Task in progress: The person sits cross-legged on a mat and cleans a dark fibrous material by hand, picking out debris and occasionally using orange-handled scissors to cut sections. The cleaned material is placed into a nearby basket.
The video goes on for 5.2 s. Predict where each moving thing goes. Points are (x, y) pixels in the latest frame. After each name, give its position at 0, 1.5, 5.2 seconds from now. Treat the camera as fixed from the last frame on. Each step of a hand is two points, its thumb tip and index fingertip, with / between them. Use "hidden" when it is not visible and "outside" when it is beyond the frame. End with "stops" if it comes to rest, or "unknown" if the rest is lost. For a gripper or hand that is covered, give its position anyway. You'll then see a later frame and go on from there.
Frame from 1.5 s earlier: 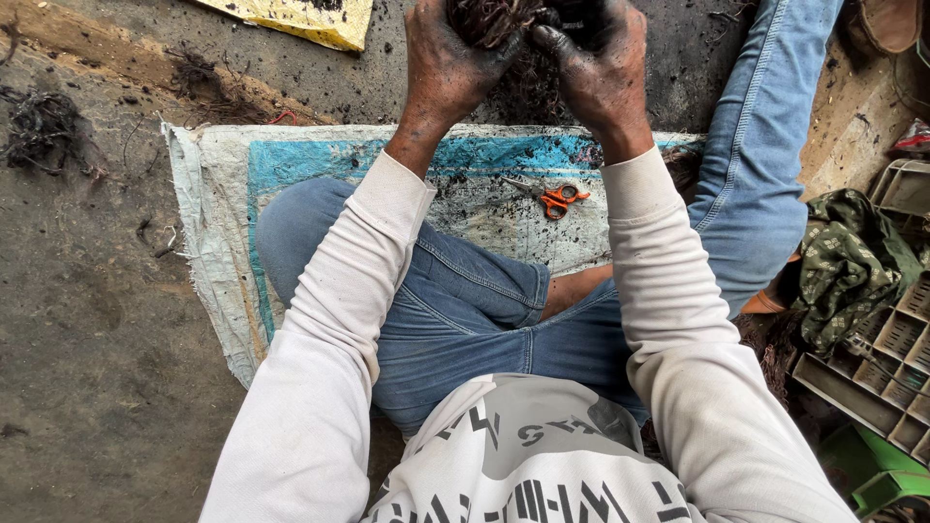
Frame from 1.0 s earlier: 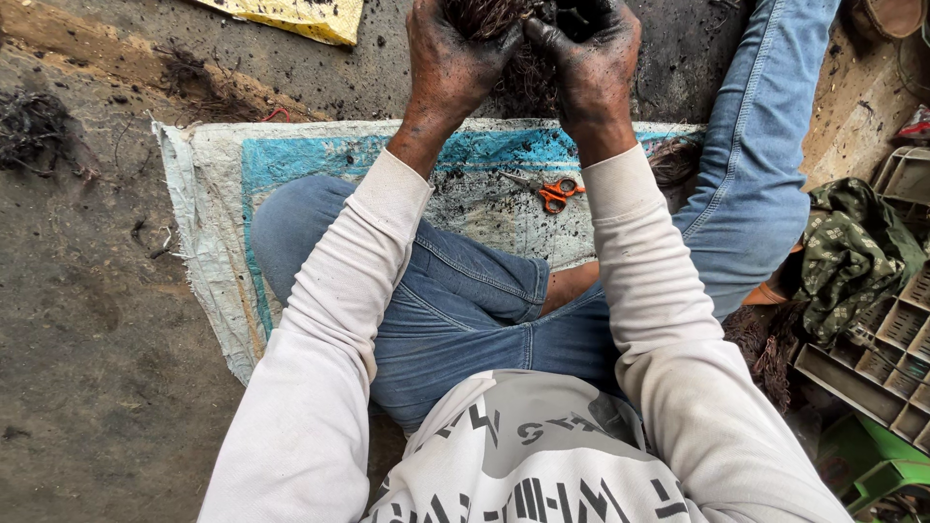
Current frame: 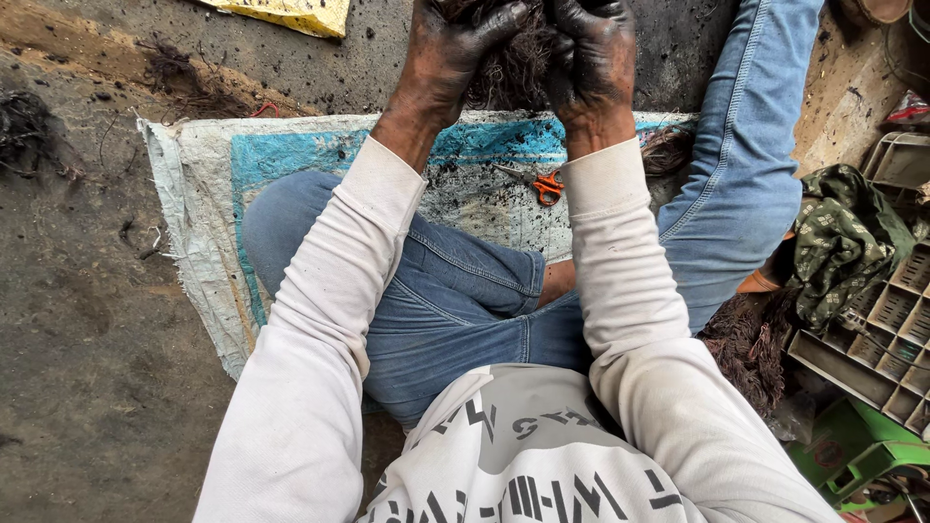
left hand: (517, 22)/outside (524, 38)/(512, 3) (492, 40)/(494, 24)
right hand: outside (565, 3)/outside (577, 7)/(557, 21)

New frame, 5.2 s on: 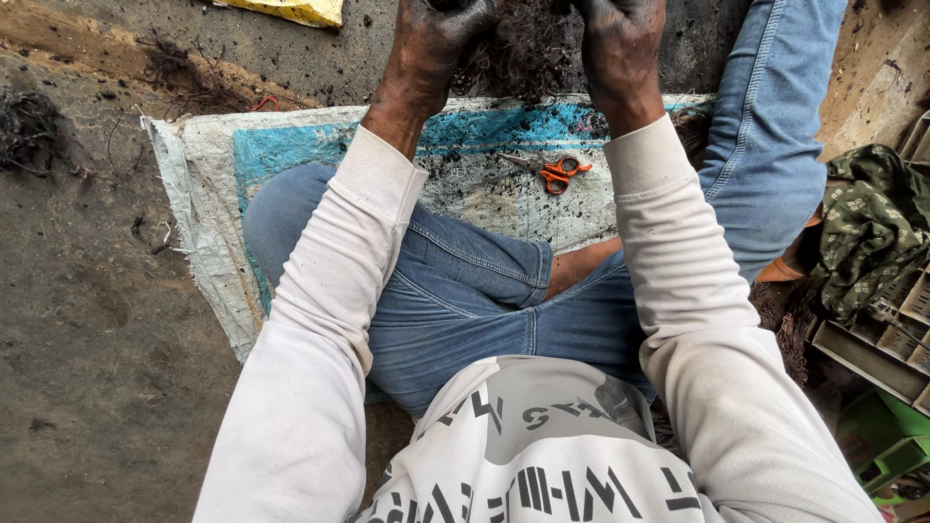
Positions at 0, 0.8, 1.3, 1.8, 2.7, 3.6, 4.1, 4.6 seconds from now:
dark tangled fibre bundle: (516, 36) (519, 44) (519, 41) (539, 40) (519, 40) (525, 50) (503, 37) outside
orange-handled scissors: (549, 171) (549, 171) (549, 171) (549, 171) (549, 171) (549, 171) (543, 171) (555, 193)
left hand: (494, 23)/(496, 6) (490, 44)/(509, 14) (454, 37)/(505, 19) (474, 2)/outside (518, 32)/(509, 5) (513, 37)/(507, 13) (424, 26)/outside (493, 24)/outside
right hand: outside (579, 2)/(566, 16) (608, 14)/(599, 2) (594, 35)/(608, 15) outside unknown

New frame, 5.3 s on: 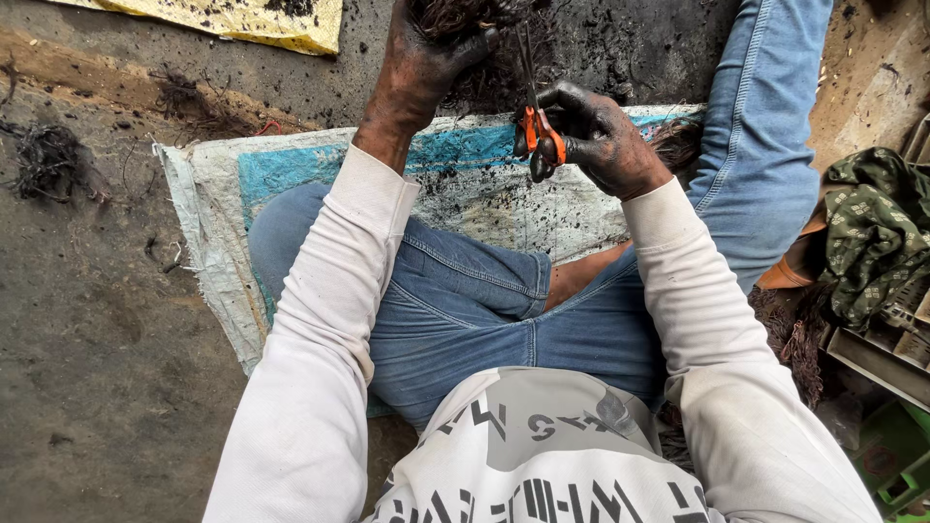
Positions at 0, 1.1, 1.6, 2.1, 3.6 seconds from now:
dark tangled fibre bundle: (477, 26) (494, 51) (492, 50) (471, 46) (505, 40)
orange-handled scissors: (535, 123) (561, 84) (600, 50) (544, 182) (528, 192)
left hand: (446, 51)/(491, 25) (464, 78)/(498, 63) (478, 73)/(499, 46) (440, 55)/outside (536, 65)/outside
right hand: (539, 131)/(530, 120) (561, 99)/(554, 69) (608, 60)/(596, 36) (547, 197)/(563, 176) (569, 32)/(578, 6)

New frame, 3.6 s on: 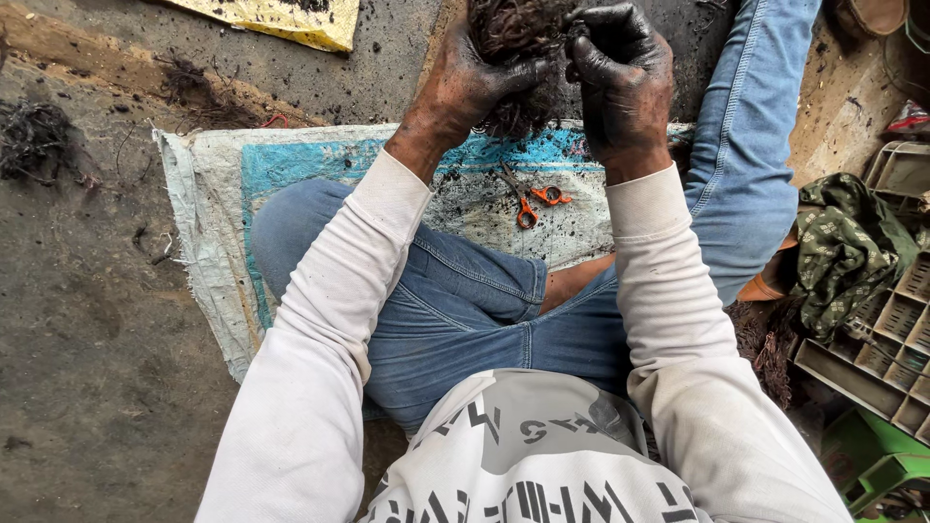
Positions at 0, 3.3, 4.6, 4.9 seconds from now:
dark tangled fibre bundle: (517, 49) (499, 74) stops
left hand: (546, 76)/(526, 12) (500, 53)/(510, 24) (492, 66)/(504, 24) (474, 42)/(488, 21)
right hand: (580, 46)/(591, 22) (608, 5)/outside (571, 51)/(570, 41) (622, 22)/(629, 12)

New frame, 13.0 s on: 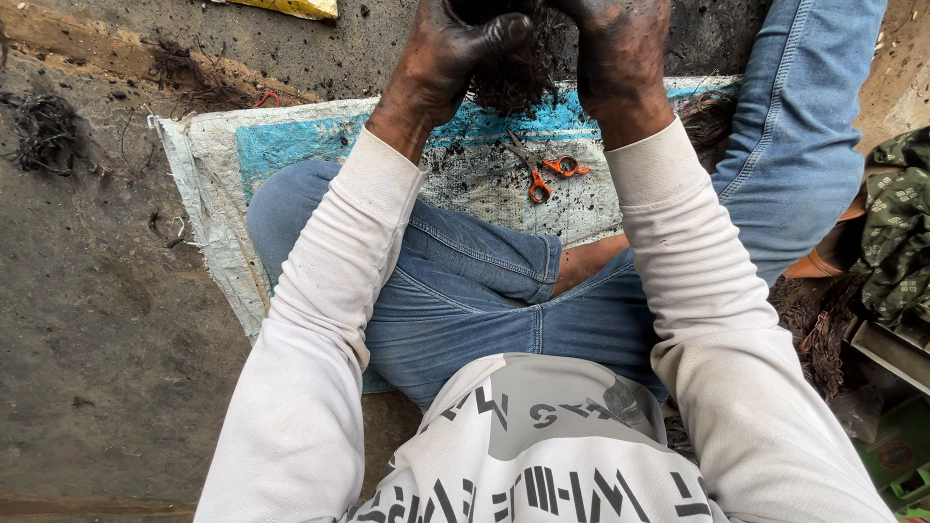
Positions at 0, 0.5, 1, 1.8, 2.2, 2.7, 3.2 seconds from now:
dark tangled fibre bundle: (511, 52) (516, 44) (507, 40) (496, 39) (517, 38) (509, 38) (521, 40)
left hand: (523, 35)/(517, 5) (522, 23)/outside outside (447, 11)/outside (432, 5)/outside (440, 28)/outside (470, 26)/outside

